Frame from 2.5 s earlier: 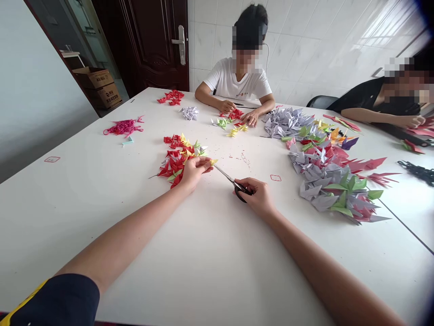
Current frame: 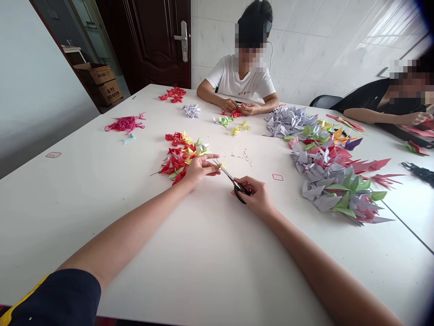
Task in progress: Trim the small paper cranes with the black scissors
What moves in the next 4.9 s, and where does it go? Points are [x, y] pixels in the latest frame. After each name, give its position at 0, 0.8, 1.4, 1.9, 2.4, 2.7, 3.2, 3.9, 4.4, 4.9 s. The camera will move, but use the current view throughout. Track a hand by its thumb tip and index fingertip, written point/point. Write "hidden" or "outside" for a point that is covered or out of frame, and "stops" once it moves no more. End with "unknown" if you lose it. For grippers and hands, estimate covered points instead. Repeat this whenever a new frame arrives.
small yellow paper crane: [221, 166] [224, 168] [226, 168] [226, 169] [224, 170] [213, 158] stops
left hand: [222, 167]/[220, 157] [224, 169]/[222, 157] [225, 170]/[223, 158] [226, 171]/[224, 159] [224, 169]/[222, 159] [214, 160]/[210, 157] stops

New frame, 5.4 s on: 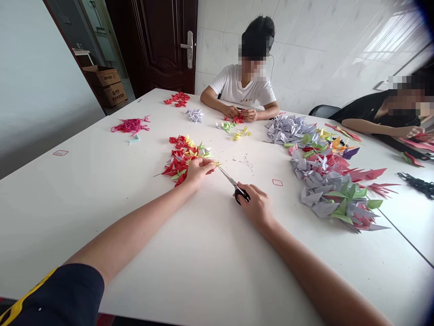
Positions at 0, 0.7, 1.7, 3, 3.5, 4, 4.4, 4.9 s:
black-handled scissors: [236, 187] [240, 181] [237, 185] [237, 186] [237, 186] [236, 187] [244, 181] [238, 183]

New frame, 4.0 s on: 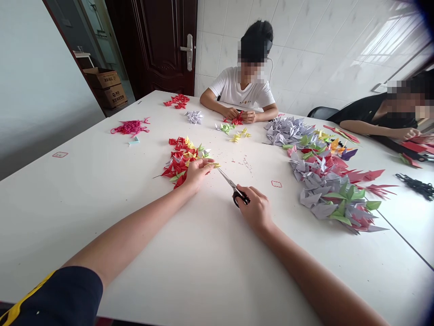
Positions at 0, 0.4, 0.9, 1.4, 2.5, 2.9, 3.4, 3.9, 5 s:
black-handled scissors: [235, 188] [243, 182] [237, 185] [235, 187] [241, 157] [246, 177] [236, 182] [237, 184] [246, 189]
left hand: [216, 165]/[214, 162] [214, 165]/[214, 161] [214, 164]/[212, 160] [213, 165]/[212, 160] [219, 170]/[219, 174] [223, 182]/[226, 185] [213, 172]/[220, 166] [203, 171]/[207, 165] [210, 171]/[221, 160]
right hand: [241, 195]/[236, 188] [246, 191]/[244, 183] [237, 194]/[238, 187] [239, 195]/[236, 189] [237, 165]/[241, 157] [239, 184]/[243, 180] [233, 190]/[236, 187] [232, 191]/[236, 187] [239, 199]/[249, 192]

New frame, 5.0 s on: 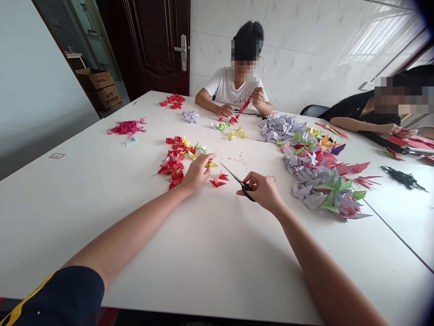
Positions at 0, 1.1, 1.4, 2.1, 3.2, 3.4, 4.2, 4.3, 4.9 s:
black-handled scissors: [241, 184] [250, 181] [247, 183] [242, 183] [239, 180] [237, 181] [236, 181] [234, 183] [233, 184]
small yellow paper crane: [211, 165] [233, 193] [223, 182] [212, 160] [219, 177] [219, 175] [214, 165] stops
small red paper crane: [223, 177] [223, 177] [215, 168] hidden [200, 159] stops
left hand: [207, 167]/[217, 157] [231, 192]/[240, 192] [221, 181]/[226, 180] [212, 162]/[214, 158] [222, 180]/[217, 180] [221, 178]/[218, 176] [216, 168]/[214, 163] [216, 167]/[213, 163] [213, 164]/[215, 161]
right hand: [235, 193]/[245, 187] [242, 185]/[253, 184] [239, 186]/[251, 185] [235, 190]/[244, 185] [233, 187]/[242, 183] [232, 188]/[241, 184] [232, 189]/[240, 186] [231, 190]/[239, 187] [230, 193]/[238, 188]

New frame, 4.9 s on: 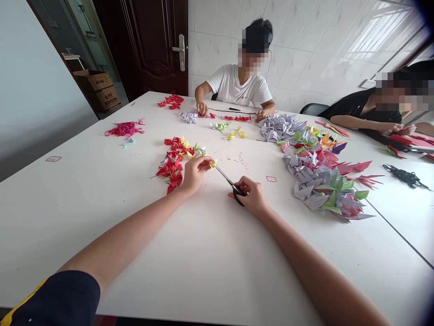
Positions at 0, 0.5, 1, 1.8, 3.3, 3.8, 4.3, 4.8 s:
left hand: [212, 166]/[214, 163] [218, 170]/[216, 162] stops

